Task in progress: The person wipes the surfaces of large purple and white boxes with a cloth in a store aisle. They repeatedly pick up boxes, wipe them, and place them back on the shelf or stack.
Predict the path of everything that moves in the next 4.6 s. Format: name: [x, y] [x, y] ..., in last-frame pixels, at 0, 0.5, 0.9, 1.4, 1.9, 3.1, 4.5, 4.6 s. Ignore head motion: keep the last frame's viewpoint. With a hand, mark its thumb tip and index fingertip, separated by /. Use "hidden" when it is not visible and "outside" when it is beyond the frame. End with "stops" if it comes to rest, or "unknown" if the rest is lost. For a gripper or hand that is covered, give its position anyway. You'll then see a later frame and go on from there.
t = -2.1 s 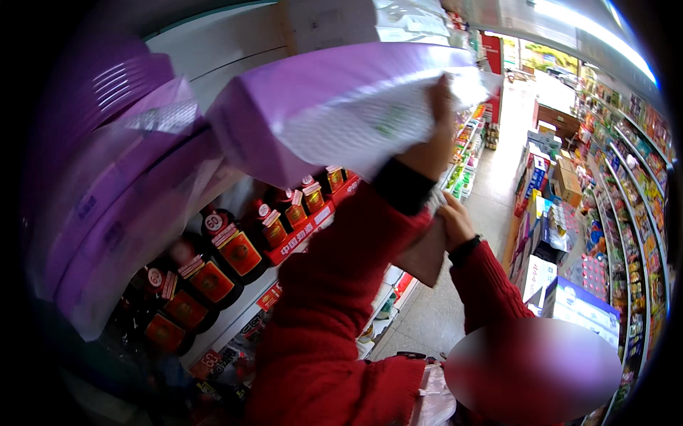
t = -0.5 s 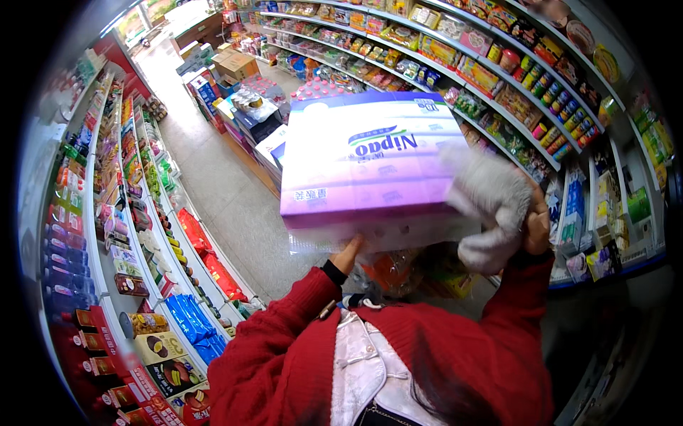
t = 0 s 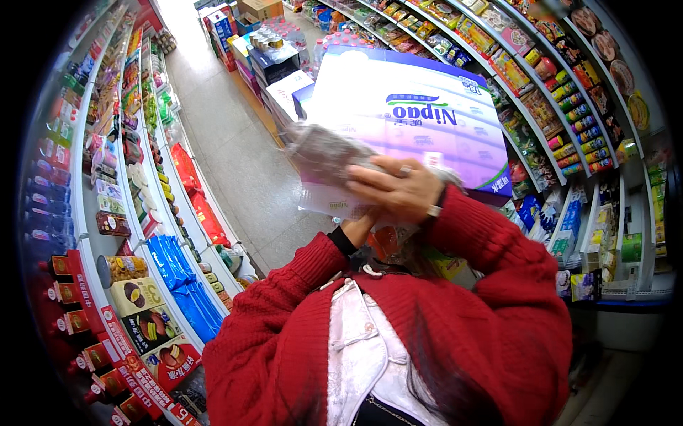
purple and white Nipao tissue pack: [406, 126] [404, 124] [399, 124] [398, 132] [372, 132] [421, 126] [352, 143] [354, 146]
grey cleaning cloth: [331, 158] [302, 190] [429, 193] [481, 124] [324, 43] [502, 177] [284, 84] [281, 88]
left hand: [378, 210]/[383, 193] [369, 173]/[349, 170] [375, 203]/[382, 194] [392, 217]/[399, 228] [381, 218]/[393, 226] [433, 168]/[436, 133] [410, 188]/[412, 169] [409, 184]/[409, 169]
right hand: [380, 198]/[358, 184] [357, 208]/[343, 203] [460, 217]/[455, 211] [480, 172]/[470, 150] [354, 56]/[341, 52] [513, 189]/[506, 176] [295, 86]/[300, 81] [300, 115]/[304, 108]

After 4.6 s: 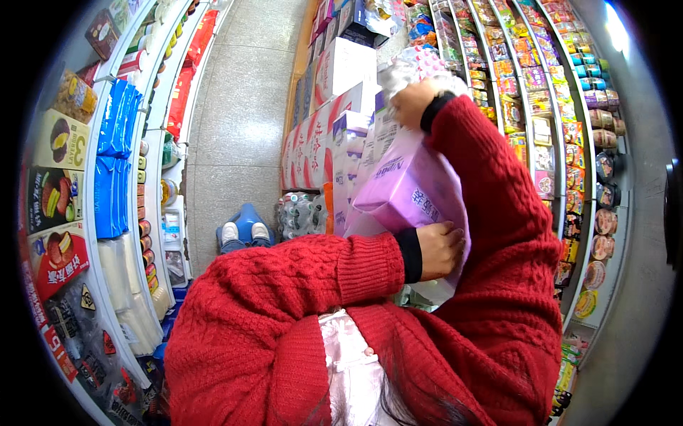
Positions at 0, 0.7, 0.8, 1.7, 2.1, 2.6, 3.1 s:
purple and white Nipao tissue pack: [411, 181] [420, 177] [435, 154] [467, 165] [445, 180] [434, 191] [425, 135]
grey cleaning cloth: [411, 75] [374, 117] [346, 169] [421, 161] [490, 211] [488, 218] [339, 255]
left hand: [446, 265]/[453, 251] [453, 266]/[461, 257] [453, 263]/[466, 251] [445, 259]/[447, 254] [438, 274]/[452, 267] [256, 37]/[273, 22] [146, 68]/[148, 68]
right hand: [401, 113]/[406, 110] [382, 133]/[387, 132] [379, 167]/[377, 165] [463, 202]/[459, 174] [497, 250]/[504, 231] [494, 260]/[502, 240] [372, 245]/[403, 258]

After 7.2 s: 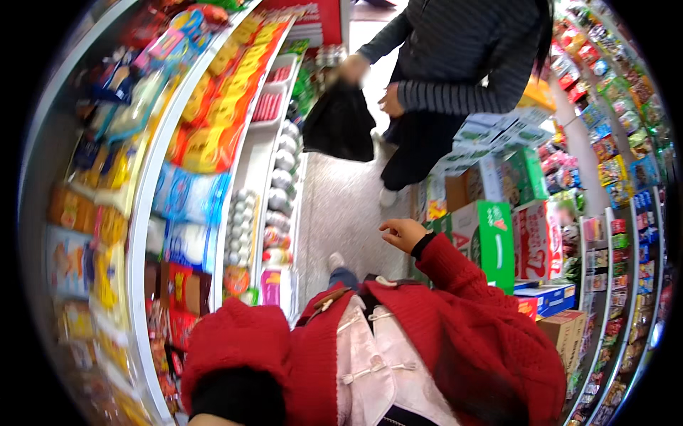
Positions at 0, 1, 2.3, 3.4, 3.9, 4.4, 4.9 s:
strip of Angel yeast packets: [272, 21] [272, 21] [284, 13] outside outside [293, 1] [291, 4]
right hand: [386, 238]/[384, 230] [358, 76]/[357, 74] [296, 16]/[297, 19] outside/[331, 2] outside stops

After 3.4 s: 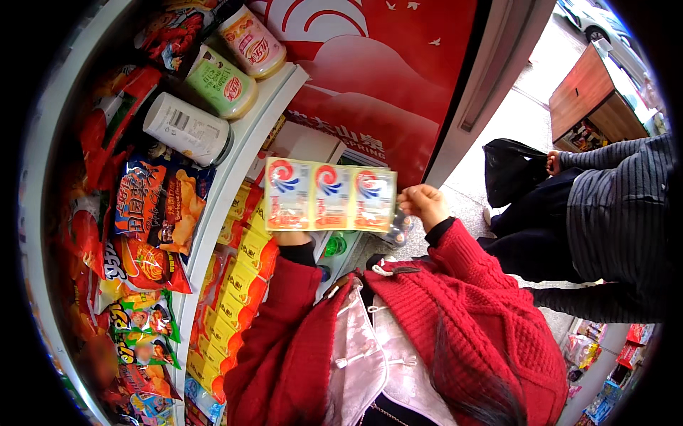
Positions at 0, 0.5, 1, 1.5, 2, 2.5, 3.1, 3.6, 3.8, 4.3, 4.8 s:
strip of Angel yeast packets: [329, 196] [319, 224] [299, 214] [298, 209] [322, 225] [322, 217] [283, 198] [297, 198] [291, 207] [346, 225] [343, 210]
single Angel yeast packet: [372, 199] [367, 244] [370, 247] [373, 251] [376, 255] [387, 251] [511, 192] [539, 199] [540, 195] [593, 124] hidden
left hand: [298, 203]/[296, 191] [267, 212]/[285, 194] [264, 214]/[287, 195] [269, 210]/[290, 193] [278, 211]/[302, 195] [292, 212]/[298, 200] [255, 207]/[265, 196] [264, 202]/[274, 193] [263, 208]/[274, 199] [300, 207]/[315, 196] [319, 209]/[319, 197]
right hand: [411, 191]/[406, 193] [376, 205]/[368, 191] [354, 241]/[353, 190] [367, 228]/[366, 192] [366, 229]/[373, 227] [372, 222]/[372, 222] [523, 199]/[518, 194] [545, 215]/[540, 207] [547, 213]/[541, 205] [400, 203]/[375, 207] [380, 223]/[374, 211]

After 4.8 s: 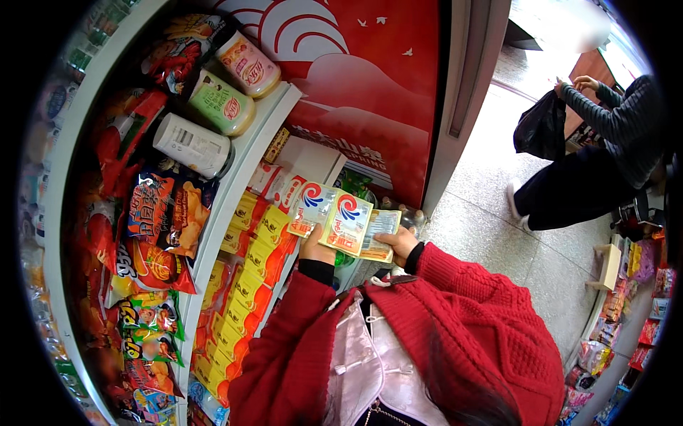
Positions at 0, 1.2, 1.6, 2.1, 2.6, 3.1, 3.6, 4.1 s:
strip of Angel yeast packets: [341, 222] [311, 161] stops
left hand: [317, 221]/[317, 210] [319, 282]/[315, 281] [336, 321]/[333, 321] [356, 335]/[347, 338] [383, 294]/[377, 309] [395, 284]/[389, 299] [374, 358]/[374, 371] [352, 353]/[350, 365]
right hand: [376, 233]/[371, 221] [425, 267]/[426, 267] [462, 299]/[460, 302] [408, 262]/[415, 259] [443, 236]/[446, 237] [452, 230]/[458, 230] [397, 289]/[402, 284] [387, 295]/[393, 294]

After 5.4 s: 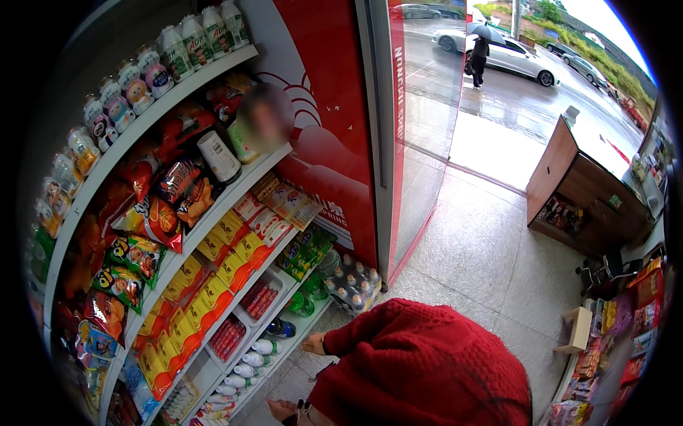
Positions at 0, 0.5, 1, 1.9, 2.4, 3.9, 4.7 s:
left hand: [266, 399]/[280, 405] [256, 415]/[265, 417] outside outside outside unknown
right hand: [300, 347]/[306, 347] [275, 370]/[283, 369] [274, 380]/[283, 377] outside outside unknown

